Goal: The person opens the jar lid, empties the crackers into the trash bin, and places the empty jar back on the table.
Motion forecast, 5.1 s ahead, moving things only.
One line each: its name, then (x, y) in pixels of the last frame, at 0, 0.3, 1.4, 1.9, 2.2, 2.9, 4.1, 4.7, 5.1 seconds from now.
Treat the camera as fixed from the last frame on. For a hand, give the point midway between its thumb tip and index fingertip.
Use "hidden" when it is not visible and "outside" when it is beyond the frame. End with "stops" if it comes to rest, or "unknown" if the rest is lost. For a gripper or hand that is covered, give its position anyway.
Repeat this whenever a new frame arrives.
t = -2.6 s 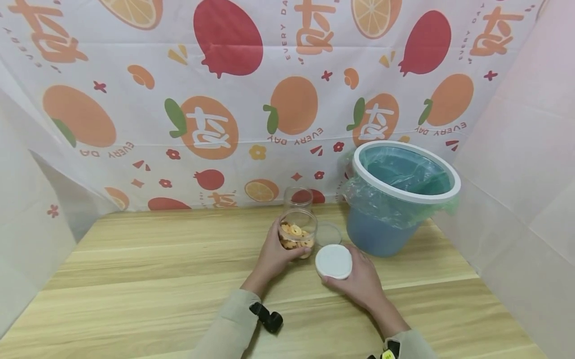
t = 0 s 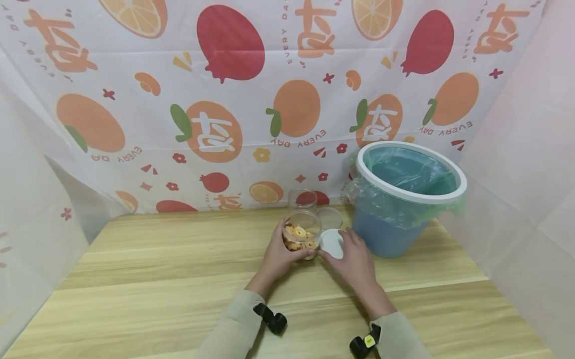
clear plastic jar: (301, 232) (301, 232) (301, 233) (301, 234) (302, 234) (299, 234) (317, 171) (345, 155) (357, 150)
small golden crackers: (298, 237) (299, 237) (299, 238) (299, 239) (299, 239) (297, 239) (314, 174) (341, 158) (357, 159)
left hand: (286, 232) (285, 232) (285, 232) (285, 232) (284, 232) (283, 233) (304, 163) (330, 153) (340, 146)
right hand: (314, 243) (305, 236) (430, 168) (434, 173) stops

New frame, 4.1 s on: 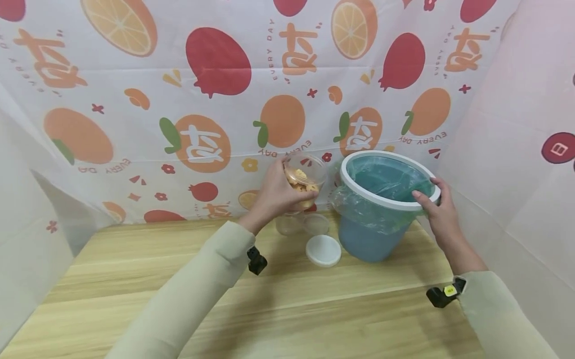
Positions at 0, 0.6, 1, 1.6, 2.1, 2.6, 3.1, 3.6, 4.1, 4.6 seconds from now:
clear plastic jar: (303, 179) (328, 164) (339, 159) (351, 155) (359, 152) (361, 146) (363, 149) (362, 147) (334, 152) (312, 163)
small golden crackers: (300, 182) (325, 167) (340, 168) (348, 168) (353, 169) (363, 174) (373, 179) hidden hidden hidden
left hand: (290, 173) (314, 162) (324, 156) (336, 154) (342, 153) (346, 150) (350, 153) (354, 158) (324, 149) (296, 165)

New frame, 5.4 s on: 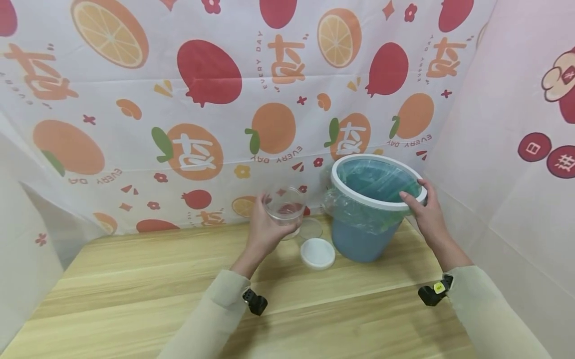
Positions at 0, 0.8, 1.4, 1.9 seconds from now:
clear plastic jar: (284, 209) (281, 233) (282, 239) (282, 242)
left hand: (270, 206) (266, 235) (267, 241) (267, 244)

